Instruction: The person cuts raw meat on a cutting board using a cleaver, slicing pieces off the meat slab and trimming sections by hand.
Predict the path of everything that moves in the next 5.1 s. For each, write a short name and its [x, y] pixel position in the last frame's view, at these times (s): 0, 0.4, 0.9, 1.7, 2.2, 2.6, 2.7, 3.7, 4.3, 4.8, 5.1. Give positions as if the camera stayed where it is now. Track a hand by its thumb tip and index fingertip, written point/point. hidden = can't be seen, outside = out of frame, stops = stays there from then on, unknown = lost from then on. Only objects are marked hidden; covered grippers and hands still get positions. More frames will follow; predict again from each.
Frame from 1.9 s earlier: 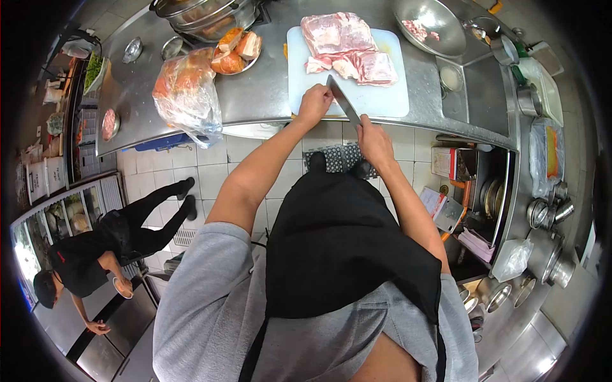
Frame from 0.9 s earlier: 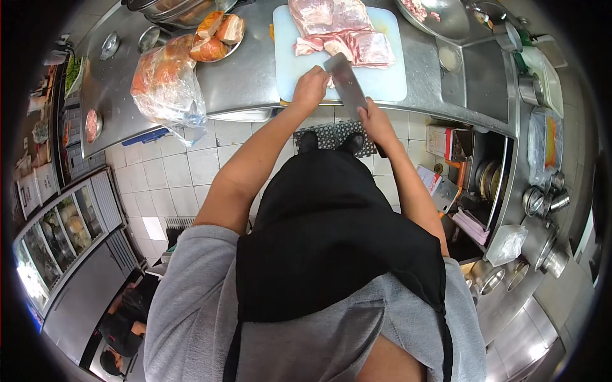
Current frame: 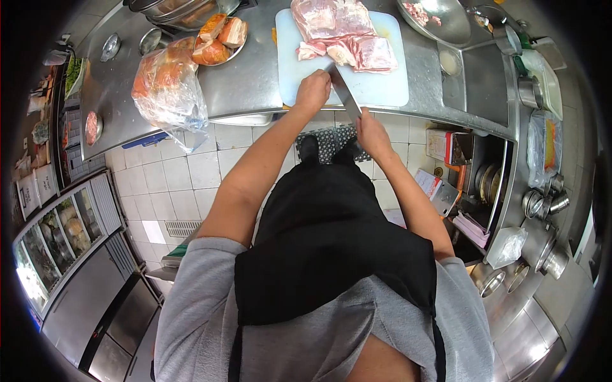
steel cleaver: [345, 94] [369, 91] [383, 89] [473, 114] [410, 88] [332, 67] [323, 65] [316, 78] [335, 79] [343, 95] [328, 96]
small raw meat scrap: [331, 85] [330, 84] [358, 72] hidden hidden hidden hidden hidden hidden hidden hidden
fatty raw meat strip: [312, 50] [312, 50] [312, 50] [312, 50] [317, 65] [286, 71] [284, 71] [308, 82] [308, 81] [308, 78] [301, 79]
left hand: [329, 81]/[328, 82] [327, 84]/[328, 77] [356, 59]/[366, 59] [327, 25]/[318, 19] [314, 78]/[306, 62] [290, 75]/[286, 66] [287, 72]/[283, 65] [307, 85]/[308, 81] [305, 86]/[306, 78] stops
right hand: [359, 119]/[363, 116] [375, 111]/[374, 111] [394, 113]/[393, 113] [472, 138]/[468, 137] [415, 117]/[411, 114] [340, 88]/[345, 87] [333, 94]/[340, 93] [317, 106]/[327, 103] [330, 112]/[339, 112] [342, 121]/[349, 125] [333, 121]/[341, 124]

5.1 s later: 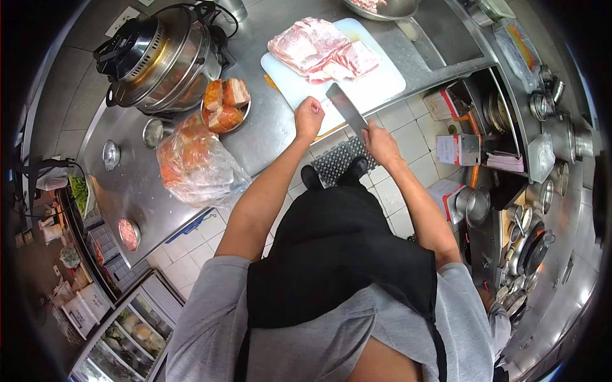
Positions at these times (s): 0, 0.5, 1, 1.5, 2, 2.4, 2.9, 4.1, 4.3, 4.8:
fatty raw meat strip: [317, 108] [324, 106] [331, 110] [330, 107] [329, 104] [328, 102] hidden [324, 104] stops
left hand: [322, 112]/[318, 109] [326, 108]/[322, 99] [330, 114]/[331, 111] [316, 87]/[309, 85] [328, 104]/[323, 101] [329, 106]/[329, 101] [329, 103]/[329, 103] [324, 110]/[320, 103] [337, 110]/[335, 95] [318, 103]/[318, 101]
right hand: [365, 130]/[371, 129] [354, 134]/[362, 132] [359, 140]/[363, 133] [362, 142]/[364, 135] [365, 132]/[369, 127] [363, 139]/[364, 131] [362, 142]/[368, 138] [353, 136]/[360, 135] [350, 136]/[353, 133] [360, 147]/[363, 136]

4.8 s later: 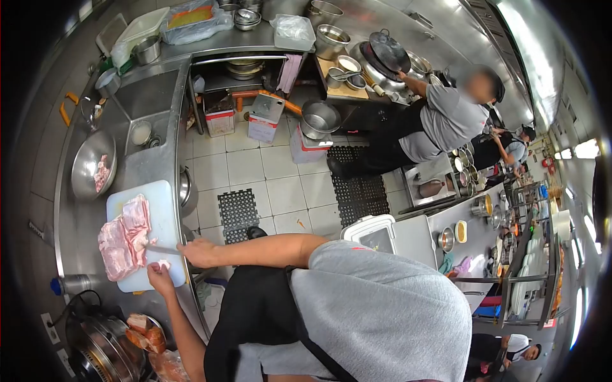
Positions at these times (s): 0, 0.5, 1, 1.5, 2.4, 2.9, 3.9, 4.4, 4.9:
steel cleaver: [164, 250] [159, 256] [167, 251] [162, 259] [162, 260] [164, 256] [173, 249] [150, 249] [151, 257]
right hand: [191, 259]/[185, 250] [179, 260]/[174, 254] [181, 248]/[182, 242] [180, 254]/[180, 248] [179, 256]/[177, 249] [188, 255]/[183, 253] [190, 251]/[189, 248] [171, 252]/[172, 244] [173, 258]/[171, 248]

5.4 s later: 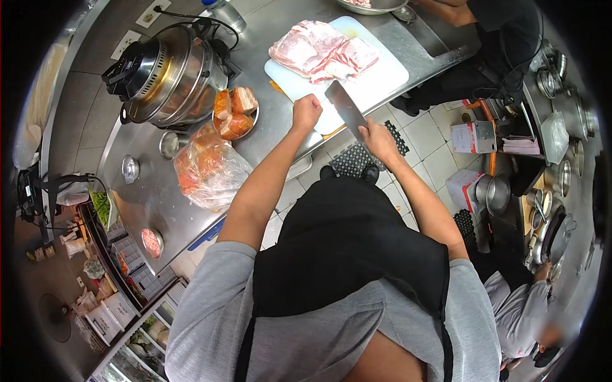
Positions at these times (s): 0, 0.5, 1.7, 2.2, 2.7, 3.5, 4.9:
steel cleaver: [347, 111] [352, 113] [380, 111] [374, 113] [360, 117] [447, 83] [358, 100]
fatty raw meat strip: hidden hidden [357, 87] [349, 91] [341, 98] hidden hidden
left hand: [319, 106]/[317, 105] [323, 103]/[322, 102] [356, 92]/[353, 79] [345, 94]/[343, 87] [340, 104]/[339, 94] outside [332, 77]/[324, 81]
right hand: [361, 127]/[367, 123] [367, 131]/[374, 128] [385, 126]/[383, 129] [379, 129]/[380, 134] [366, 133]/[365, 137] [453, 102]/[448, 101] [372, 122]/[376, 119]

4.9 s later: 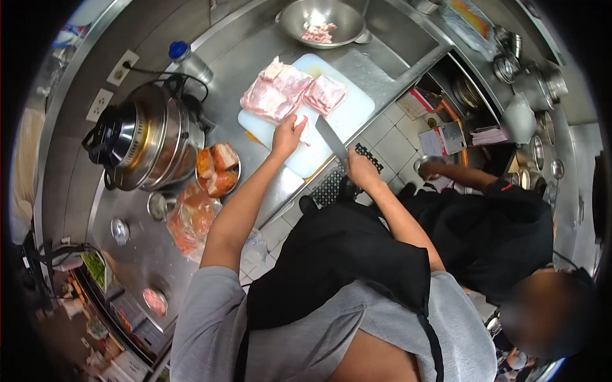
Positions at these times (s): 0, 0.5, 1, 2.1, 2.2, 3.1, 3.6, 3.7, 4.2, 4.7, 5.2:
steel cleaver: [333, 141] [341, 140] [338, 134] [346, 140] [349, 142] [332, 137] [326, 145] [336, 142] [325, 140] [336, 122] [339, 135]
pink raw meat slice: [299, 137] [309, 122] [318, 132] [304, 129] [309, 130] [302, 142] [296, 143] [293, 138] [307, 143] stops
left hand: [306, 123]/[298, 128] [311, 112]/[302, 117] [282, 76]/[280, 62] [308, 129]/[304, 127] [311, 128]/[311, 132] [299, 141]/[299, 150] [293, 140]/[291, 146] [296, 134]/[295, 141] [303, 143]/[300, 149] [302, 146]/[295, 150] [300, 148]/[296, 153]
right hand: [349, 160]/[352, 156] [357, 158]/[354, 151] [353, 156]/[353, 149] [358, 156]/[360, 153] [362, 156]/[364, 152] [351, 150]/[353, 145] [342, 157]/[345, 152] [352, 154]/[354, 151] [344, 155]/[348, 151] [350, 147]/[355, 143] [353, 150]/[358, 145]

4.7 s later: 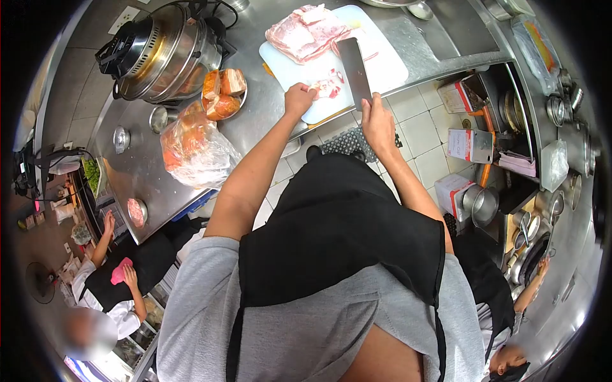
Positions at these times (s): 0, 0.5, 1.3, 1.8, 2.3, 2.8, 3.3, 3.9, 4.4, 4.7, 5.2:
steel cleaver: [356, 74] [356, 89] [351, 73] [341, 81] [355, 85] [349, 99] [343, 87] [361, 98] [348, 95] [356, 93] [337, 87]
pink raw meat slice: [326, 87] [325, 88] [318, 88] [314, 89] [320, 89] [322, 90] [321, 90] [319, 91] [314, 86] stops
left hand: [316, 91]/[309, 94] [313, 92]/[308, 97] [315, 89]/[313, 89] [312, 93]/[310, 94] [313, 92]/[311, 95] [316, 90]/[310, 91] [331, 92]/[336, 89] [318, 90]/[315, 89] [314, 79]/[309, 78] [320, 85]/[320, 82] [315, 88]/[315, 81]
right hand: [362, 105]/[370, 103] [366, 110]/[373, 107] [363, 102]/[369, 98] [352, 109]/[358, 105] [367, 106]/[373, 103] [362, 117]/[368, 113] [354, 115]/[354, 107] [369, 122]/[369, 121] [359, 122]/[361, 116] [364, 122]/[364, 118] [353, 112]/[359, 108]

